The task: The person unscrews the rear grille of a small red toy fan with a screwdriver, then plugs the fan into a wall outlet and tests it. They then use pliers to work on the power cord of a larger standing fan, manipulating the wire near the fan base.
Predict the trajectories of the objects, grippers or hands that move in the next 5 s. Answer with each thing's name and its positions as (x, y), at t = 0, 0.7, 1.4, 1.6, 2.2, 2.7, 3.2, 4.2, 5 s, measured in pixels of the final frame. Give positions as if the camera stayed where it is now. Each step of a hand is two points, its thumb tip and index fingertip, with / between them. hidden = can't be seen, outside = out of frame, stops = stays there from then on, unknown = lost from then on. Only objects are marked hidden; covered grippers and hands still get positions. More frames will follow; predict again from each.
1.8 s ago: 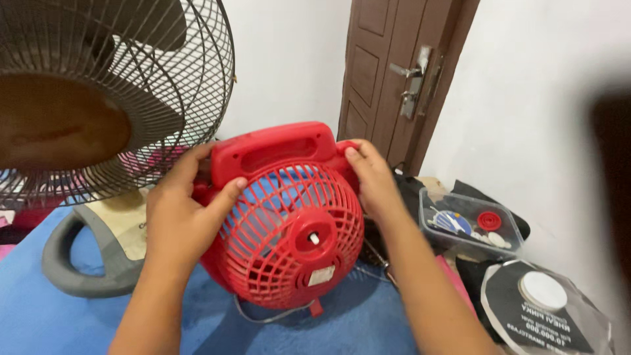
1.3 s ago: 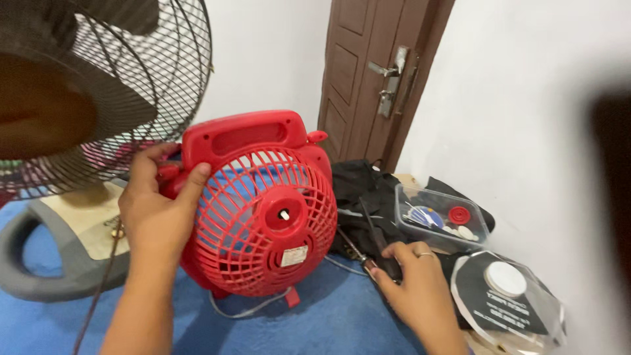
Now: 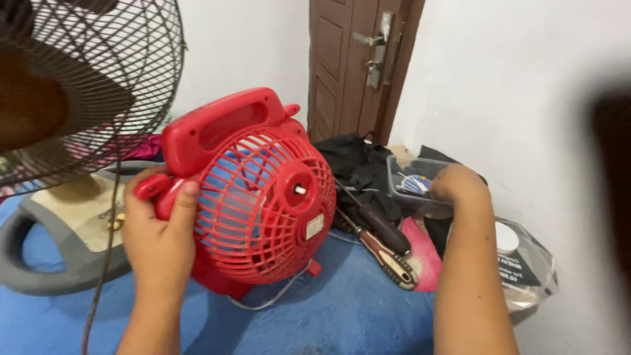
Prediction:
small red plastic fan: (248, 199) (264, 196) (262, 204) (249, 201) (259, 199) (267, 178) (266, 178) (264, 177) (261, 189)
black-handled screwdriver: hidden (435, 134) (265, 166) (252, 165) (316, 106) (254, 211) (236, 218) (218, 218) (190, 196)
left hand: (192, 183)/(165, 173) (216, 180)/(186, 164) (207, 174)/(177, 130) (198, 172)/(168, 126) (194, 170)/(144, 148) (201, 185)/(167, 160) (206, 187)/(179, 163) (199, 186)/(172, 163) (192, 189)/(162, 161)
right hand: (436, 193)/(438, 187) (427, 148)/(441, 139) (277, 187)/(251, 153) (261, 182)/(243, 150) (335, 109)/(298, 87) (250, 220)/(248, 191) (231, 228)/(226, 202) (223, 235)/(204, 204) (218, 227)/(214, 202)

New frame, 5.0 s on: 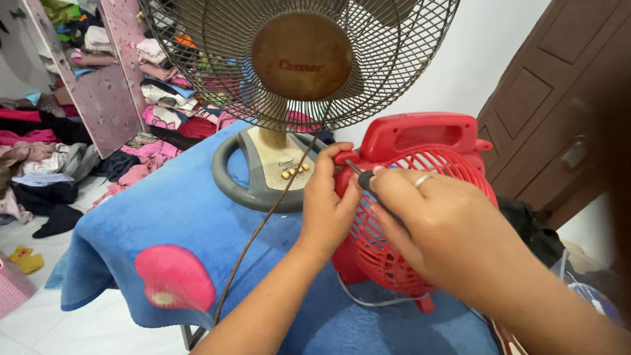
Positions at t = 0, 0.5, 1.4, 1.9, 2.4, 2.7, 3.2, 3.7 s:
small red plastic fan: (414, 207) (405, 204) (372, 213) (367, 210) (366, 215) (366, 211) (368, 218) (374, 207)
black-handled screwdriver: (369, 182) (374, 188) (336, 166) (328, 159) (331, 147) (331, 143) (414, 148) (472, 152)
left hand: (356, 177)/(349, 145) (353, 177)/(341, 147) (327, 164)/(313, 137) (324, 163)/(311, 136) (325, 159)/(309, 134) (324, 159)/(309, 135) (318, 163)/(304, 137) (304, 151)/(311, 141)
right hand: (376, 219)/(385, 198) (405, 228)/(376, 196) (357, 192)/(353, 173) (361, 185)/(344, 168) (341, 166)/(326, 133) (344, 139)/(343, 129) (345, 178)/(317, 170) (520, 146)/(530, 119)

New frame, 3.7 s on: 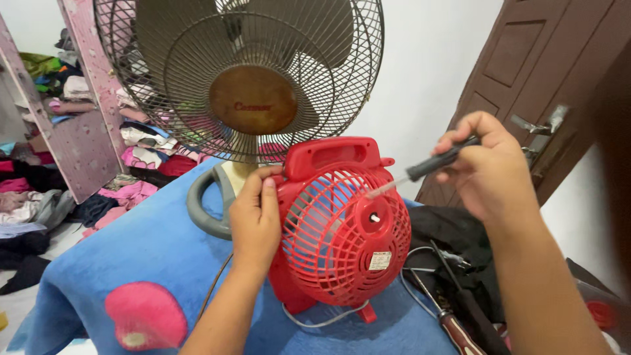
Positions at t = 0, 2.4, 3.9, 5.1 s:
small red plastic fan: (340, 227) (336, 206) (344, 218) (345, 229)
left hand: (271, 180)/(277, 171) (281, 168)/(286, 167) (273, 184)/(279, 179) (276, 185)/(296, 188)

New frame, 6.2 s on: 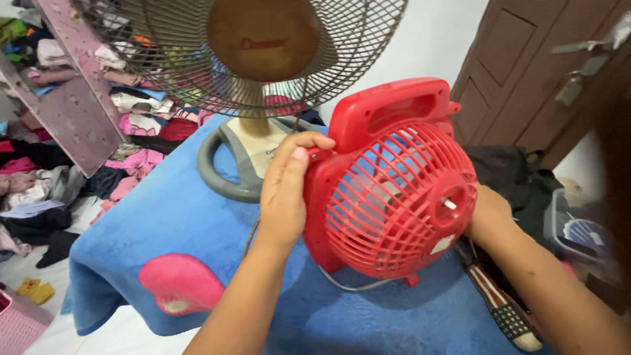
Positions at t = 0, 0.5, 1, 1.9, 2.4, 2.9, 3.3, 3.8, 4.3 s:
small red plastic fan: (389, 182) (388, 181) (388, 176) (387, 174) (387, 174) (379, 171) (383, 173) (377, 179) (377, 182)
black-handled screwdriver: hidden (524, 155) (421, 192) (379, 206) (370, 198) (351, 173) (362, 180) (354, 172) (363, 171)
left hand: (299, 149)/(325, 146) (301, 145)/(325, 140) (302, 146)/(327, 139) (300, 144)/(324, 137) (303, 145)/(325, 136) (294, 140)/(317, 131) stops
right hand: (442, 208)/(449, 197) (530, 136)/(569, 107) (436, 210)/(486, 211) (376, 221)/(431, 228) (366, 209)/(405, 208) (384, 205)/(373, 184) (376, 204)/(379, 156) (378, 196)/(375, 177) (396, 191)/(380, 175)

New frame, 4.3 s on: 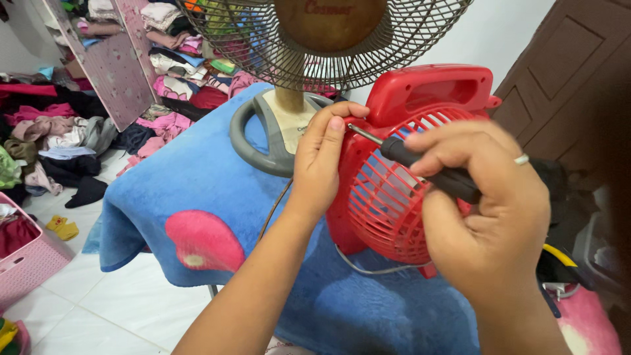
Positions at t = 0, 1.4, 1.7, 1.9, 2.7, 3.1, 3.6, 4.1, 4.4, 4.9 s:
black-handled screwdriver: (406, 155) (420, 151) (485, 122) (497, 120) (355, 137) (340, 136) (335, 139) (350, 134) (358, 125) (341, 136)
left hand: (335, 117)/(360, 112) (339, 123)/(357, 111) (336, 126)/(355, 114) (332, 122)/(353, 111) (332, 125)/(353, 116) (329, 124)/(349, 113) (329, 128)/(345, 110) (332, 127)/(350, 115) (332, 125)/(351, 110) (331, 126)/(346, 109)
right hand: (437, 181)/(424, 160) (454, 169)/(448, 162) (498, 150)/(521, 148) (523, 146)/(505, 129) (348, 137)/(360, 132) (341, 148)/(350, 123) (348, 131)/(352, 124) (352, 138)/(353, 120) (352, 134)/(362, 122) (349, 141)/(350, 119)

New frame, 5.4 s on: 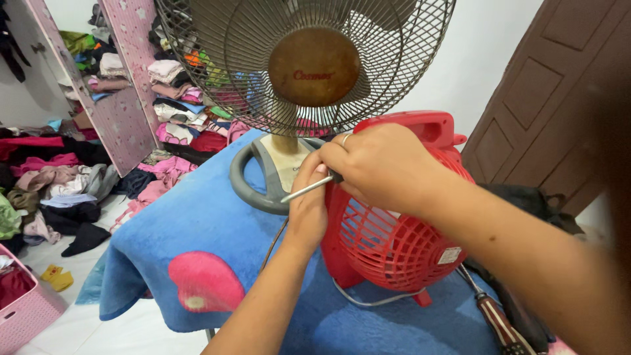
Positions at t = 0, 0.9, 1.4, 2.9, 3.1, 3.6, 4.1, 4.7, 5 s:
black-handled screwdriver: (335, 177) (325, 182) (337, 167) (354, 171) (352, 168) (344, 173) (347, 183) stops
left hand: (323, 166)/(335, 153) (320, 172)/(336, 158) (325, 171)/(339, 152) (333, 170)/(344, 154) (332, 171)/(343, 153) (334, 172)/(342, 153) (332, 170)/(339, 152) stops
right hand: (342, 175)/(338, 160) (337, 179)/(340, 169) (334, 174)/(347, 160) (349, 175)/(354, 163) (347, 176)/(354, 164) (343, 178)/(346, 159) (346, 181)/(348, 163) (342, 184)/(336, 163) (344, 180)/(346, 163)

